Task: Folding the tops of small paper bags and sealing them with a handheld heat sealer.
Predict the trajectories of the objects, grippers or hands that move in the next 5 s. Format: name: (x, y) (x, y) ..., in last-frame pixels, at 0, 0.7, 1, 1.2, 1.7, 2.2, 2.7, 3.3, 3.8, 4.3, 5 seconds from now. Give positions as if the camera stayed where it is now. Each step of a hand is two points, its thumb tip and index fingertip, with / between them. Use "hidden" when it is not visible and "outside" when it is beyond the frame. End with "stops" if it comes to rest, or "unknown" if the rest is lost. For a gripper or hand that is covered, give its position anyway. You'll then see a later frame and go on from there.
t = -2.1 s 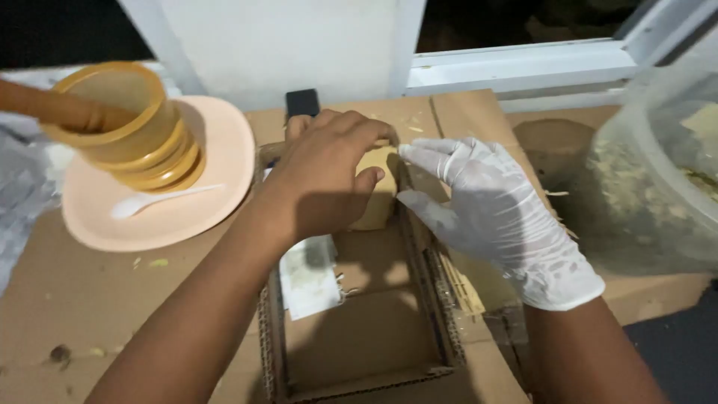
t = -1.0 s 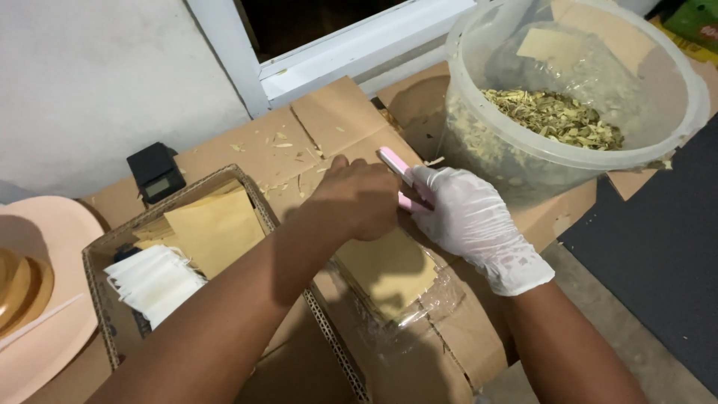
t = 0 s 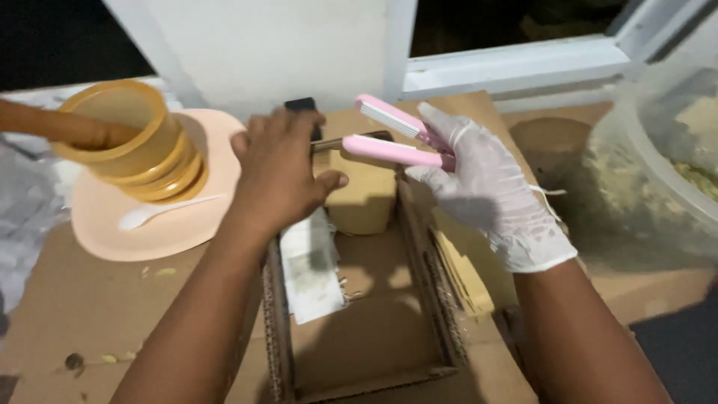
pink handheld heat sealer: (417, 144) (380, 180) (384, 181) (383, 182) (378, 186) (379, 188) (378, 192) (378, 192) (376, 186) (376, 188) (373, 197)
small brown paper bag: (363, 193) (356, 200) (360, 202) (358, 203) (353, 206) (353, 208) (354, 212) (353, 212) (356, 213) (357, 207) (359, 219)
left hand: (346, 179)/(320, 124) (324, 189)/(330, 187) (327, 191)/(327, 187) (331, 197)/(323, 191) (339, 206)/(334, 183) (338, 208)/(337, 176) (334, 210)/(324, 174) (331, 210)/(315, 178) (346, 217)/(334, 190) (346, 215)/(338, 206) (353, 228)/(341, 195)
right hand: (420, 171)/(425, 108) (388, 193)/(375, 153) (396, 194)/(382, 158) (395, 192)/(386, 161) (394, 194)/(381, 167) (383, 206)/(382, 166) (375, 206)/(382, 176) (375, 207)/(381, 172) (381, 191)/(386, 176) (381, 197)/(380, 154) (368, 205)/(381, 187)

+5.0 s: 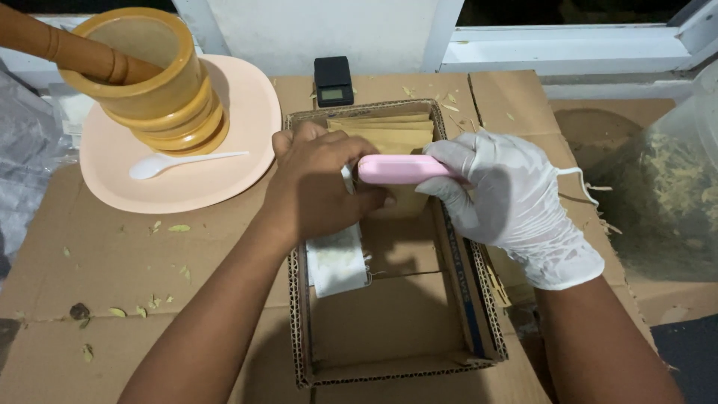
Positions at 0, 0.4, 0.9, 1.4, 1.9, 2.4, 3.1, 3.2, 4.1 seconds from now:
left hand: (390, 202)/(378, 164) (380, 202)/(374, 168) (389, 210)/(384, 167) (390, 199)/(371, 166) (386, 197)/(376, 156) (386, 196)/(378, 166) (388, 171)/(371, 183) (389, 170)/(363, 187) (387, 172)/(377, 166)
right hand: (417, 177)/(430, 159) (416, 174)/(434, 166) (418, 175)/(425, 164) (415, 173)/(424, 165) (414, 172)/(429, 165) (414, 171)/(425, 163) (413, 172)/(423, 171) (415, 167)/(419, 166) (413, 165)/(418, 167)

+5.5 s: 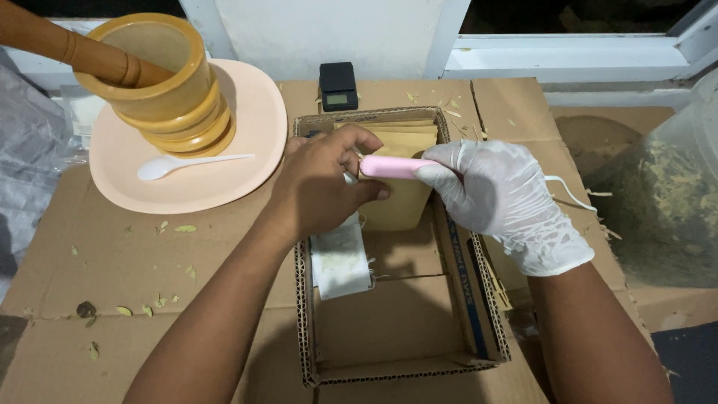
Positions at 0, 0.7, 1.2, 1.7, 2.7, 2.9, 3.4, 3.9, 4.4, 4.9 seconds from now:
left hand: (389, 193)/(377, 154) (382, 189)/(375, 152) (384, 189)/(371, 150) (384, 191)/(372, 152) (386, 163)/(371, 168) (385, 163)/(369, 170) (385, 163)/(371, 169) (384, 191)/(373, 166) (383, 192)/(371, 169) (387, 186)/(373, 163)
right hand: (419, 165)/(423, 169) (427, 163)/(417, 168) (424, 164)/(417, 168) (426, 164)/(418, 171) (423, 165)/(416, 169) (422, 165)/(415, 170) (425, 164)/(419, 172) (418, 187)/(424, 176) (416, 189)/(425, 182) (419, 183)/(427, 173)

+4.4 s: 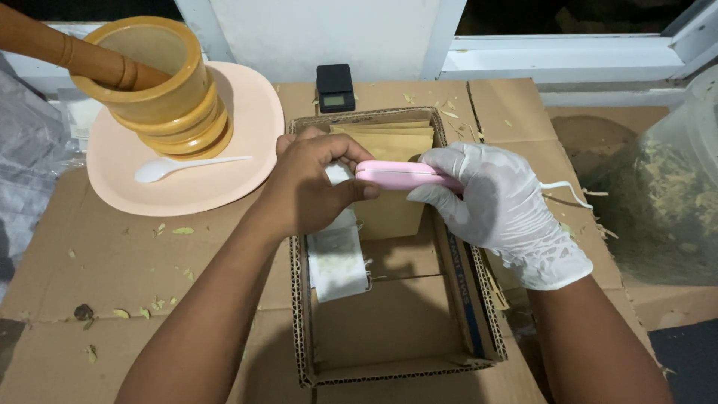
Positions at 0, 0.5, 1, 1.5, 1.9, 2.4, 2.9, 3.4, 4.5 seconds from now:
pink handheld heat sealer: (420, 175) (419, 172) (415, 169) (414, 169) (418, 169) (424, 164) (497, 127) (609, 176) (628, 204)
small brown paper bag: (390, 205) (390, 202) (394, 197) (393, 194) (393, 193) (394, 194) (383, 180) (389, 157) (389, 157)
left hand: (379, 193)/(366, 171) (382, 187)/(368, 164) (374, 198)/(373, 163) (376, 197)/(368, 169) (371, 197)/(367, 170) (373, 199)/(373, 156) (389, 177)/(372, 120) (542, 217)/(568, 162) (596, 233)/(565, 170)
right hand: (411, 189)/(420, 182) (413, 184)/(421, 174) (418, 172)/(416, 170) (418, 169)/(409, 166) (417, 162)/(409, 150) (422, 163)/(414, 145) (475, 157)/(481, 123) (546, 191)/(570, 173) (563, 209)/(574, 190)

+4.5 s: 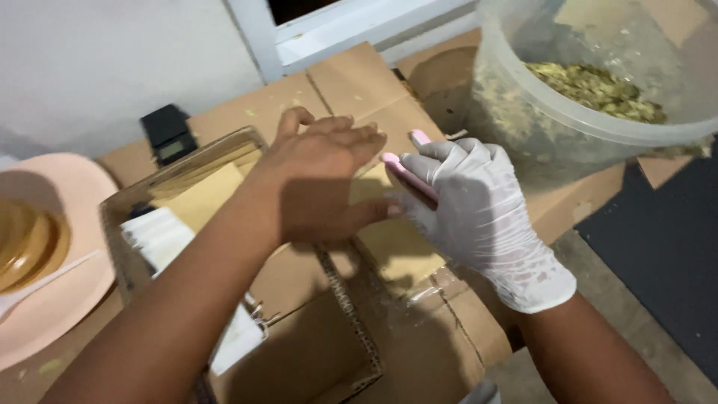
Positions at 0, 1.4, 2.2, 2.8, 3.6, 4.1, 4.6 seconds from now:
pink handheld heat sealer: (417, 171) (370, 223) stops
small brown paper bag: (209, 198) (205, 221) (187, 226) (191, 222) (208, 222) (208, 217) (203, 230)
shallow cardboard box: (247, 275) (247, 275) (247, 275) (247, 275) (247, 275) (247, 295) (229, 317)
left hand: (415, 205)/(389, 140) (187, 239)/(167, 185) (177, 211)/(172, 227) (174, 203)/(186, 206) (206, 229)/(195, 189) (211, 229)/(175, 181) (210, 243)/(171, 178)
right hand: (394, 184)/(400, 158) (206, 196)/(191, 165) (183, 215)/(188, 170) (218, 208)/(212, 168) (259, 208)/(250, 193) (269, 188)/(250, 162) (262, 214)/(235, 164)

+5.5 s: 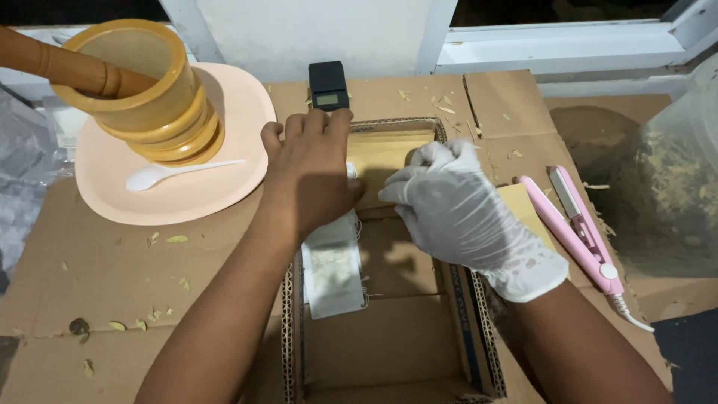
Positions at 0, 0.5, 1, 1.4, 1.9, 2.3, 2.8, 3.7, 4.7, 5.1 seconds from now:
small white tea bag: hidden hidden hidden hidden hidden (340, 175) (344, 183) (337, 183) (395, 174) (392, 188)
left hand: (359, 185)/(345, 123) (364, 186)/(345, 117) (314, 190)/(318, 164) (320, 190)/(321, 176) (311, 173)/(315, 165) (319, 173)/(318, 179) (327, 171)/(326, 184) (318, 153)/(315, 172) (368, 157)/(370, 165) (371, 178)/(385, 146)
right hand: (402, 211)/(399, 206) (407, 208)/(393, 201) (398, 202)/(388, 190) (398, 197)/(388, 181) (393, 199)/(384, 181) (391, 200)/(384, 181) (393, 201)/(382, 186) (392, 204)/(384, 186) (431, 186)/(408, 98) (402, 169)/(381, 134)

